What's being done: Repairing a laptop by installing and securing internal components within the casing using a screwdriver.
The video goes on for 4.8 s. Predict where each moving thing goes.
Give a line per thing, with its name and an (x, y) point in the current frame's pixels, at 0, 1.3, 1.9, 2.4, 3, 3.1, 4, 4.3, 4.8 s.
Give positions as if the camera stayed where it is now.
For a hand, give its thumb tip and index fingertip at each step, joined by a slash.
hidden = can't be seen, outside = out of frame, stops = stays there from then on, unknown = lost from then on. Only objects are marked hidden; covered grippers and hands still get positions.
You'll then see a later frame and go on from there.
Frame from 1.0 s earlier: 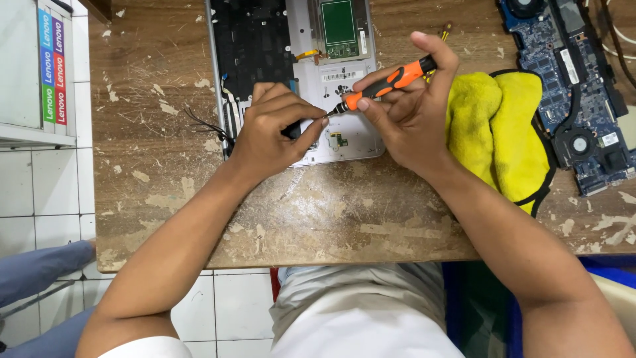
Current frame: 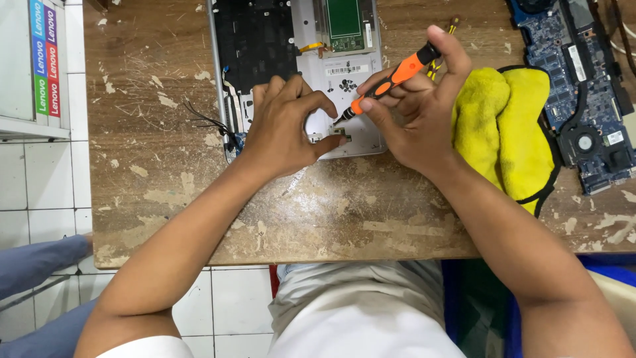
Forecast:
orange and black screwdriver: (394, 79) (350, 101) (345, 107) (341, 106) (334, 115) (333, 106) (339, 110) (330, 109) (334, 107)
left hand: (348, 144)/(334, 117) (344, 146)/(331, 113) (342, 143)/(331, 119) (331, 135)/(326, 125) stops
right hand: (363, 102)/(427, 40) (343, 120)/(351, 82) (333, 125)/(337, 92) (335, 121)/(336, 89) (333, 126)/(326, 94) (327, 125)/(322, 87) (337, 126)/(336, 91) (324, 122)/(320, 86) (324, 124)/(322, 86)

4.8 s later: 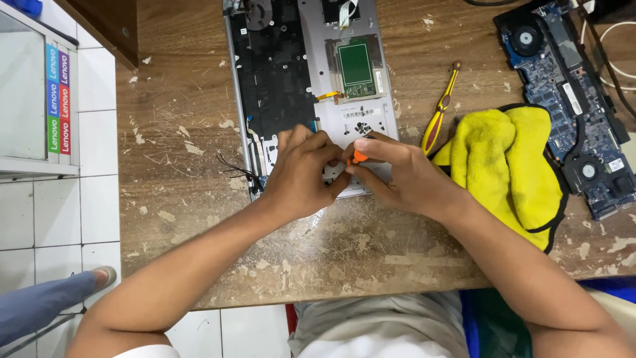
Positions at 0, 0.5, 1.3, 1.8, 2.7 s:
orange and black screwdriver: (359, 156) (356, 158) (355, 158) (356, 159) (401, 132)
right hand: (347, 169)/(351, 141) (353, 169)/(350, 143) (355, 167)/(353, 143) (356, 167)/(353, 144) (375, 158)/(418, 113)

